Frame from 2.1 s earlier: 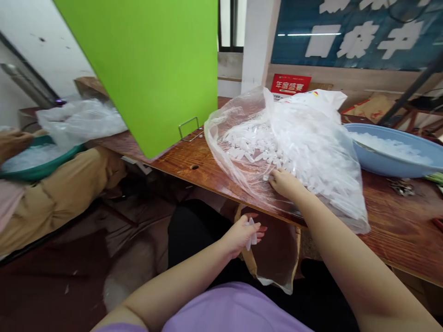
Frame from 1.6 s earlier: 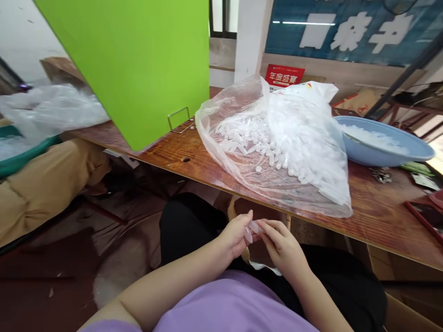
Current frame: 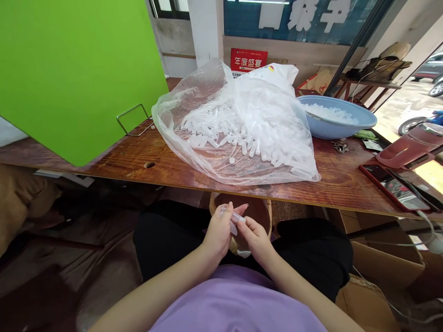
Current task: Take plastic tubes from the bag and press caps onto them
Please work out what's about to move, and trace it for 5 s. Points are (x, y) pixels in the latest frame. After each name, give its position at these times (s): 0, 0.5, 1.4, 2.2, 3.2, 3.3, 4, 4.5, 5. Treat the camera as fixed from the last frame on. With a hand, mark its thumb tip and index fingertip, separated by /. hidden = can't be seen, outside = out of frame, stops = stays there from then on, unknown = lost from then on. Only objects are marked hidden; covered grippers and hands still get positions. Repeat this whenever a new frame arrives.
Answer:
small bunch of translucent plastic tubes: (235, 222) (238, 223) (236, 222) (245, 233) (245, 235) (245, 236) (242, 237) (244, 227) hidden
small white plastic cap: (232, 160) (232, 160) (232, 152) (249, 232) (248, 233) (248, 235) hidden hidden hidden
left hand: (234, 200)/(233, 207) (244, 205)/(234, 209) (251, 231)/(241, 221) (253, 247)/(250, 216) (255, 248)/(251, 218) (254, 248)/(251, 218) (240, 241)/(243, 217) (241, 230)/(242, 230) (229, 157)/(232, 168)
right hand: (238, 220)/(239, 231) (245, 211)/(241, 230) (225, 159)/(228, 156) (246, 238)/(241, 228) (249, 238)/(243, 230) (249, 238)/(246, 240) (242, 236)/(242, 241) (247, 225)/(247, 233) (249, 148)/(247, 152)

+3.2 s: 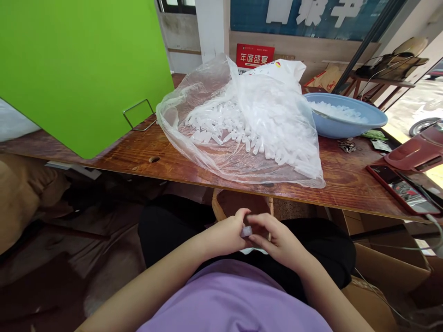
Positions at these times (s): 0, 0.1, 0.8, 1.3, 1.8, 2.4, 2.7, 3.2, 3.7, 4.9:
translucent plastic tube: hidden hidden hidden hidden hidden hidden hidden (210, 138) (238, 175) hidden
left hand: (256, 244)/(252, 214) (255, 244)/(252, 215) (241, 237)/(244, 214) (242, 226)/(243, 226) (231, 153)/(235, 165) (195, 137)/(193, 134) unknown
right hand: (250, 234)/(244, 226) (250, 234)/(247, 236) (243, 232)/(242, 237) (247, 222)/(248, 229) (251, 145)/(249, 149) (233, 145)/(233, 143) (235, 139)/(233, 139) (241, 145)/(236, 139) (241, 162)/(245, 181) (242, 135)/(242, 134)

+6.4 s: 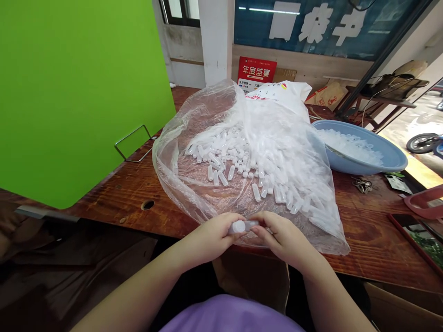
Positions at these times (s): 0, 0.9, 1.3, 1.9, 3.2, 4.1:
translucent plastic tube: (237, 227) (232, 230) (219, 194) hidden (222, 238) (221, 253)
translucent plastic tube: (251, 225) (239, 222) hidden hidden (231, 236) (231, 252)
translucent plastic tube: hidden hidden hidden hidden (244, 239) (243, 255)
left hand: (242, 232)/(247, 229) (225, 232)/(238, 226) (211, 196)/(216, 197) (199, 174)/(207, 174) (241, 251)/(235, 252) (243, 266)/(231, 269)
right hand: (251, 224)/(248, 226) (241, 219)/(244, 226) (237, 184)/(240, 195) (248, 169)/(246, 168) (249, 239)/(242, 229) (248, 249)/(248, 253)

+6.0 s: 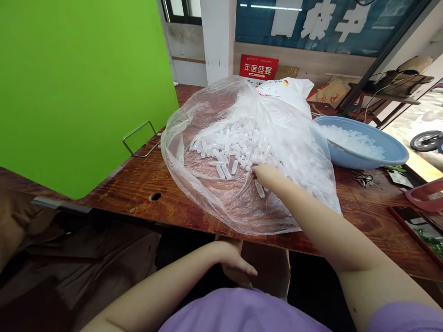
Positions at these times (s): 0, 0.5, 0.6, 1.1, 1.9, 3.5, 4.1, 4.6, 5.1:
translucent plastic tube: (220, 172) (221, 172) (220, 171) (243, 232) (253, 249) hidden hidden hidden hidden
translucent plastic tube: (260, 188) (260, 188) (260, 188) (260, 188) (260, 188) (260, 188) (252, 199) (252, 239) (255, 245)
left hand: (256, 282)/(249, 271) (214, 171)/(219, 173) (214, 172)/(219, 173) (244, 238)/(247, 244) (251, 256)/(254, 259) (256, 216)/(263, 217) (249, 205)/(251, 205) (253, 246)/(250, 252) (256, 253)/(253, 257)
right hand: (254, 177)/(253, 175) (251, 205)/(247, 198) (253, 214)/(249, 206) (258, 237)/(243, 231) (251, 250)/(252, 252) unknown

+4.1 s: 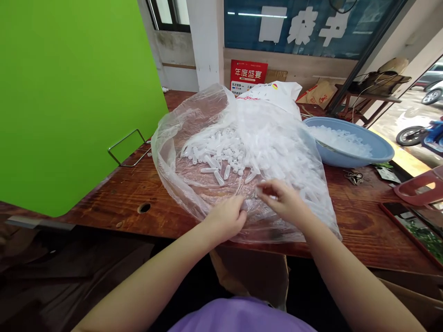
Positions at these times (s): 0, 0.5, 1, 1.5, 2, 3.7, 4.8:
translucent plastic tube: (244, 205) (245, 248) (248, 254) (252, 258) (252, 265) hidden hidden
translucent plastic tube: (219, 178) (219, 178) (219, 178) (219, 178) (219, 178) (219, 178) (241, 234)
left hand: (242, 211)/(245, 211) (247, 254)/(244, 261) (250, 261)/(248, 265) (252, 266)/(250, 267) (251, 272)/(251, 271) (228, 274)/(233, 283) (230, 235)/(237, 236)
right hand: (259, 193)/(255, 186) (250, 255)/(241, 248) (253, 258)/(248, 255) (253, 264)/(251, 260) (253, 266)/(253, 265) (243, 266)/(243, 264) (248, 238)/(237, 231)

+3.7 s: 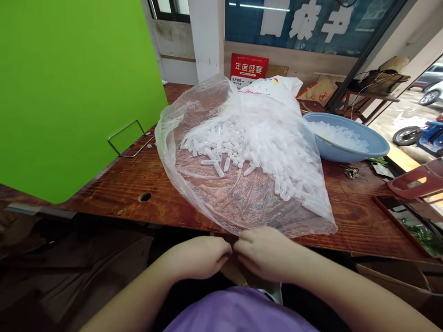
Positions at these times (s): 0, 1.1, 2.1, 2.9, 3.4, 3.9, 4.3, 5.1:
translucent plastic tube: (219, 170) (241, 220) (238, 242) (239, 246) (239, 248) hidden hidden hidden
translucent plastic tube: hidden hidden hidden hidden hidden hidden (253, 162) (265, 227)
left hand: (228, 257)/(232, 265) (230, 222)/(236, 224) (236, 248)/(243, 254) (244, 257)/(248, 269) (252, 262)/(245, 265) (249, 259)/(253, 245) (250, 162)/(249, 167) (264, 240)/(272, 236)
right hand: (242, 251)/(242, 249) (247, 224)/(237, 218) (242, 236)/(244, 249) (235, 241)/(247, 252) (221, 234)/(237, 230) (230, 170)/(233, 165) (242, 192)/(239, 190) (272, 233)/(267, 220)

